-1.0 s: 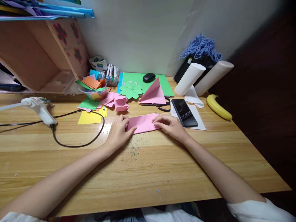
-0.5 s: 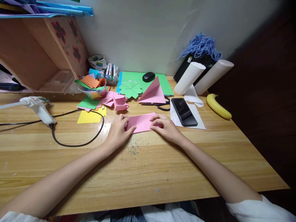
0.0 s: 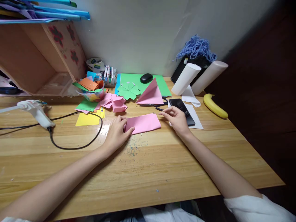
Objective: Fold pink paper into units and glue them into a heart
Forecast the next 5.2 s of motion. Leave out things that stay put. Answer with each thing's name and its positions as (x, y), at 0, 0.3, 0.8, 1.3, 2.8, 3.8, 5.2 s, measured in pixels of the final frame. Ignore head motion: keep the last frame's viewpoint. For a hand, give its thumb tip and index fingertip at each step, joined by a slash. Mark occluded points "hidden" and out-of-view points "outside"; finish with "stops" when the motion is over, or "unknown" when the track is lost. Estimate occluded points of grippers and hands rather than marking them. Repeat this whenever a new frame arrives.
pink paper sheet: (143, 124) (143, 122) (140, 121) (143, 123) (144, 123) (145, 124) (140, 139)
left hand: (133, 128)/(127, 130) (132, 126)/(127, 129) (127, 130)/(133, 130) (134, 126)/(130, 131) (131, 122)/(128, 126) (131, 122)/(127, 128) (139, 131)/(135, 135)
right hand: (162, 112)/(164, 113) (164, 112)/(166, 111) (156, 131)/(153, 127) (156, 122)/(156, 123) (158, 116)/(160, 120) (157, 118)/(159, 113) (151, 125)/(153, 127)

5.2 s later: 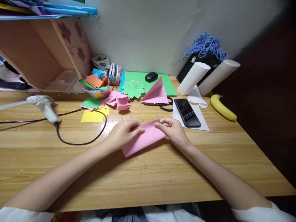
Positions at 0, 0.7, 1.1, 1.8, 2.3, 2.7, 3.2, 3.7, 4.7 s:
pink paper sheet: (144, 138) (142, 139) (142, 140) (142, 141) (148, 135) (146, 132) (146, 132) (145, 132) (145, 128)
left hand: (143, 130)/(139, 134) (141, 130)/(138, 134) (141, 130)/(138, 135) (141, 130)/(138, 135) (142, 128)/(140, 131) (140, 124)/(139, 130) (140, 124)/(138, 130) (140, 124)/(138, 130) (143, 126)/(143, 131)
right hand: (155, 124)/(158, 127) (153, 126)/(156, 129) (153, 126)/(155, 130) (153, 127)/(155, 129) (146, 137)/(144, 131) (148, 129)/(146, 133) (151, 126)/(151, 123) (158, 119)/(156, 125) (150, 129)/(149, 134)

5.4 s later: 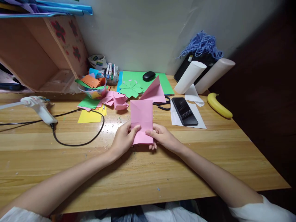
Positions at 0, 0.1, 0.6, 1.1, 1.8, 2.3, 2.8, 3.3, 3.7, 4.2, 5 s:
pink paper sheet: (142, 123) (143, 123) (144, 123) (148, 130) (149, 119) (148, 118) (146, 118) (150, 119) (147, 118) (153, 114) (147, 122)
left hand: (140, 126)/(140, 130) (140, 126)/(139, 130) (139, 127)/(138, 130) (143, 129)/(141, 134) (149, 133)/(145, 142) (147, 133)/(143, 142) (145, 131)/(142, 139) (143, 128)/(143, 136) (141, 130)/(136, 133) (128, 118)/(128, 117) (132, 126)/(137, 121)
right hand: (145, 131)/(145, 133) (144, 134)/(145, 133) (146, 148)/(145, 137) (148, 134)/(150, 141) (155, 119)/(157, 134) (145, 134)/(145, 138) (162, 115)/(164, 118) (160, 125)/(159, 125) (157, 125)/(155, 125) (161, 121)/(160, 123) (160, 120)/(161, 109)

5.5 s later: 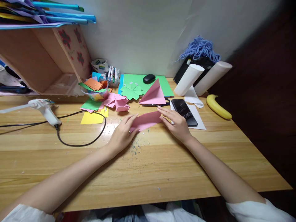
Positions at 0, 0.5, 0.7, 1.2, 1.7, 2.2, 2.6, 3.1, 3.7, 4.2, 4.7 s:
pink paper sheet: (146, 121) (146, 121) (145, 121) (141, 123) stops
left hand: (137, 128)/(139, 115) (133, 128)/(138, 126) (135, 130)/(139, 130) (143, 141)/(140, 143) (140, 132)/(133, 133) (140, 132)/(133, 133) (139, 131)/(133, 133) (140, 131)/(136, 130) (141, 143)/(149, 135) (141, 143)/(148, 136) (138, 145)/(141, 139)
right hand: (163, 118)/(157, 110) (164, 121)/(160, 121) (164, 128)/(164, 130) (162, 135)/(161, 136) (156, 128)/(160, 130) (155, 127)/(159, 129) stops

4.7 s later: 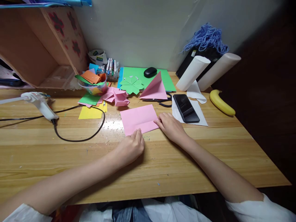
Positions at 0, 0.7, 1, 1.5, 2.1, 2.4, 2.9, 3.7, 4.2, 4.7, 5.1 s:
pink paper sheet: (140, 120) (140, 120) (139, 119) (139, 119) (149, 123) (149, 132) (147, 133) (144, 135) (144, 136) (144, 136) (146, 135)
left hand: (138, 141)/(141, 135) (133, 141)/(134, 144) (130, 142)/(131, 145) (134, 135)/(133, 137) (139, 123)/(141, 121) (142, 128)/(145, 121) (141, 130)/(145, 123) (140, 130)/(145, 121) (140, 131)/(145, 122) (140, 132)/(146, 123) (144, 134)/(148, 125)
right hand: (155, 120)/(159, 122) (157, 130)/(152, 132) (165, 128)/(159, 132) (162, 128)/(157, 127) (161, 117)/(161, 117) (156, 115)/(155, 118) (155, 123)/(151, 119) (151, 133)/(144, 125) (151, 131)/(143, 125) (150, 133)/(144, 126) (155, 133)/(149, 131)

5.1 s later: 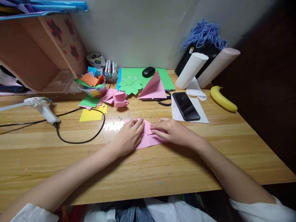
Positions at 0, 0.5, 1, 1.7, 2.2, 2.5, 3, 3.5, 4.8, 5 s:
left hand: (144, 134)/(147, 125) (146, 139)/(149, 125) (147, 146)/(153, 129) (147, 152)/(153, 132) (143, 134)/(147, 129) (139, 127)/(131, 118) (135, 123)/(129, 124) (137, 126)/(136, 121) (140, 133)/(145, 126) (140, 134)/(144, 127)
right hand: (155, 132)/(149, 131) (156, 132)/(149, 130) (155, 130)/(152, 130) (162, 135)/(172, 139) (152, 128)/(144, 124) (151, 129)/(143, 124) (151, 131)/(141, 125) (148, 130)/(142, 118) (151, 128)/(143, 122) (152, 128)/(143, 119)

